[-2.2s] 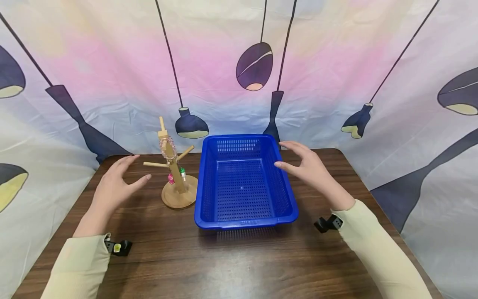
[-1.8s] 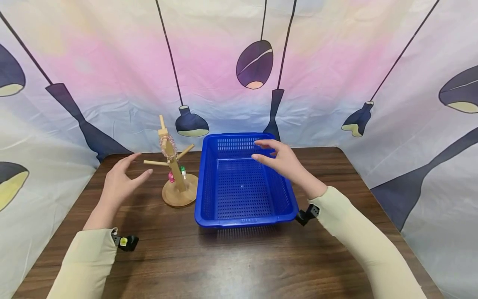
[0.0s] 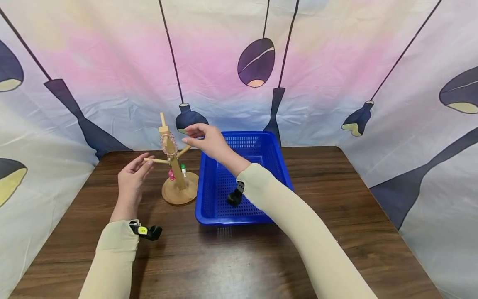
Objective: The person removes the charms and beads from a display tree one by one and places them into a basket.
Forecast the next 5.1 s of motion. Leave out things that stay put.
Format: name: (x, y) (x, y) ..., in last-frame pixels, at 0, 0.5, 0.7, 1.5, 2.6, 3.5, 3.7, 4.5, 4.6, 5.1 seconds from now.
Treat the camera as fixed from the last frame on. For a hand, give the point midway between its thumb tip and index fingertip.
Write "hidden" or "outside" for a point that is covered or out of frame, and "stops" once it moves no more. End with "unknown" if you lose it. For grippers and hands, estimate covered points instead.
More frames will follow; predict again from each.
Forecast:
right hand: (177, 136) (170, 136) (167, 135) (162, 137) (160, 136) (160, 138) (160, 139) stops

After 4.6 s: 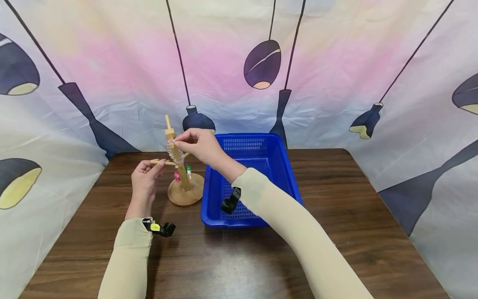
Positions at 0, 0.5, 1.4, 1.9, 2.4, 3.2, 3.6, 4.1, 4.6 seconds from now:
pale pink bead bracelet with charms: (176, 152) (175, 153) (176, 158) (192, 163) (205, 174) (220, 189) (221, 195) (222, 199) (225, 201)
right hand: (168, 143) (168, 144) (168, 148) (183, 154) (197, 166) (212, 182) (215, 188) (216, 193) (218, 194)

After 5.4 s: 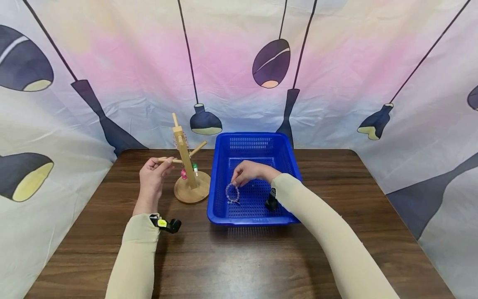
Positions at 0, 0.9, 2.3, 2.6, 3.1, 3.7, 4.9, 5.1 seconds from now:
right hand: (227, 185) (228, 184) (230, 185) (230, 186) (229, 185) (228, 186) (226, 170) (225, 166)

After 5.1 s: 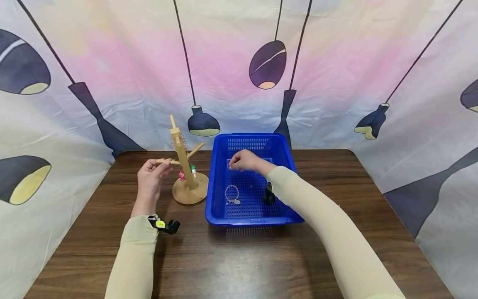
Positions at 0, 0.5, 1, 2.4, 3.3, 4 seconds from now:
right hand: (223, 167) (219, 160) (216, 152) (196, 142) (195, 144) (196, 153)

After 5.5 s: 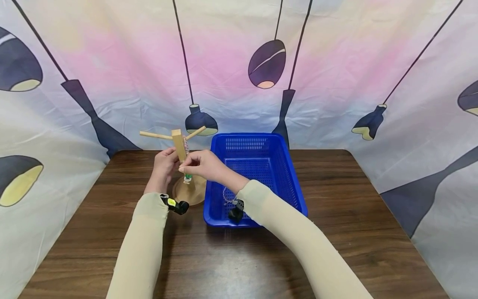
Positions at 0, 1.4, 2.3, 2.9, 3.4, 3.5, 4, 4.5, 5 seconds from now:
left hand: (176, 148) (148, 133) stops
right hand: (175, 170) (174, 170) (174, 170) (173, 169) (176, 163) (177, 161) (182, 164) stops

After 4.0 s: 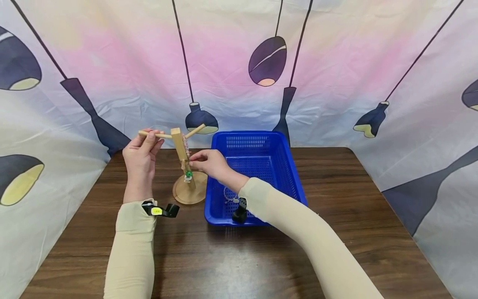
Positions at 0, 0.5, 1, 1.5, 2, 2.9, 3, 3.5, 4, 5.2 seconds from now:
green and white charm keychain: (188, 175) (188, 175) (188, 174) (189, 175) (190, 176) (188, 178) (188, 178) (188, 180) (189, 182) (206, 172)
right hand: (183, 162) (182, 162) (181, 165) (180, 164) (181, 164) (181, 166) (181, 166) (181, 168) (181, 168) (198, 157)

